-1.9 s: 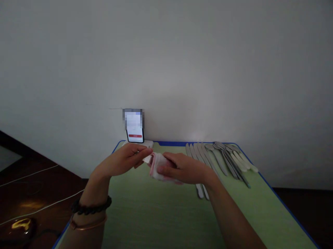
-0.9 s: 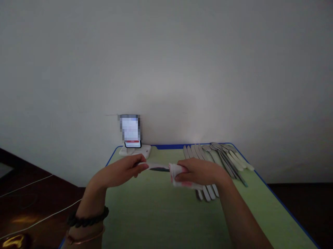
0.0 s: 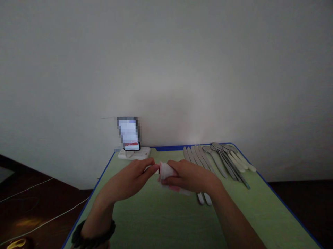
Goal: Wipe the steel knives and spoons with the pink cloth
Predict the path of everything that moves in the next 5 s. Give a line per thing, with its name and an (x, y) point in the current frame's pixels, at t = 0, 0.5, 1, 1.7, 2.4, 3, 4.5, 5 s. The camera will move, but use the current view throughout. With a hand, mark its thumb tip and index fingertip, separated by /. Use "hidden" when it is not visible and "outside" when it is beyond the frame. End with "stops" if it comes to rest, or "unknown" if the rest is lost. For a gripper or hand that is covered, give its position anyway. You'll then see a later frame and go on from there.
pink and white cloth: (169, 176) (173, 172) (185, 174) (169, 175) (176, 167) (172, 168) (158, 176) (164, 172)
steel table knife: (158, 168) (160, 165) (158, 161) (157, 165) (157, 159) (157, 160) (143, 167) (141, 163)
left hand: (159, 165)/(152, 176) (156, 158)/(149, 170) (134, 147)/(136, 149) (155, 161)/(152, 169) (136, 148)/(140, 154) (149, 157)/(152, 157) (135, 162)/(135, 162) (120, 151)/(120, 153)
right hand: (164, 183)/(169, 176) (168, 178)/(165, 174) (176, 176)/(181, 179) (160, 180)/(161, 177) (170, 171)/(169, 169) (165, 174)/(163, 168) (149, 180)/(154, 178) (159, 179)/(165, 179)

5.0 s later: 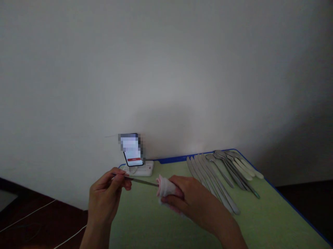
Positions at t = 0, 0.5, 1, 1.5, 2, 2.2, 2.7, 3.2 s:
pink and white cloth: (168, 190) (173, 177) (164, 198) (159, 179) (157, 181) (159, 181) (157, 182) (171, 177)
steel table knife: (146, 183) (140, 177) (143, 185) (134, 174) (137, 174) (135, 173) (138, 173) (145, 170)
left hand: (125, 172)/(124, 175) (113, 173)/(115, 174) (128, 176)/(128, 176) (107, 170)/(112, 168) (114, 166)/(122, 165) (110, 165)/(115, 165) (118, 166)/(123, 164) (121, 165)/(125, 163)
right hand: (164, 200)/(171, 198) (167, 184)/(169, 169) (158, 199)/(165, 203) (156, 185)/(160, 186) (154, 186)/(160, 188) (156, 186)/(164, 188) (153, 188)/(158, 188) (169, 182)/(171, 181)

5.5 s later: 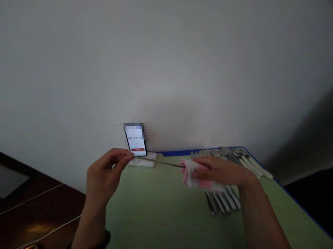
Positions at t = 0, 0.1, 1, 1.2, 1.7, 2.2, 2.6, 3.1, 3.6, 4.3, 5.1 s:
pink and white cloth: (196, 175) (194, 178) (191, 176) (187, 181) (170, 174) (182, 171) (181, 167) (176, 170) (176, 172) (179, 170) (192, 172)
steel table knife: (159, 162) (161, 164) (162, 164) (162, 166) (156, 164) (161, 162) (162, 156) (160, 163) (161, 164) (161, 162) (166, 164)
left hand: (131, 154)/(130, 155) (135, 157)/(135, 158) (139, 160)/(139, 159) (138, 159)/(139, 157) (147, 158)/(147, 159) (138, 155)/(140, 154) (146, 154)/(143, 150) (149, 159)/(149, 158) (152, 163)/(150, 164) (148, 161)/(151, 160) (144, 161)/(144, 161)
right hand: (190, 172)/(191, 175) (188, 174)/(191, 181) (186, 177)/(185, 180) (182, 183)/(186, 185) (164, 176)/(165, 174) (175, 174)/(175, 173) (172, 169)/(177, 169) (169, 173)/(173, 174) (169, 176)/(173, 177) (171, 175)/(177, 175) (185, 177)/(186, 176)

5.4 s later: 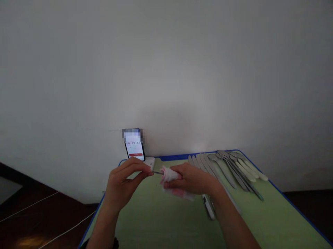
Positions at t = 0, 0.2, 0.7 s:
pink and white cloth: (172, 182) (163, 184) (184, 176)
steel table knife: (158, 173) (154, 173) (152, 168)
left hand: (151, 171)/(151, 172) (151, 173)/(153, 173) (124, 162)/(120, 164)
right hand: (164, 187)/(168, 186) (153, 188)/(157, 187) (177, 181)/(178, 180)

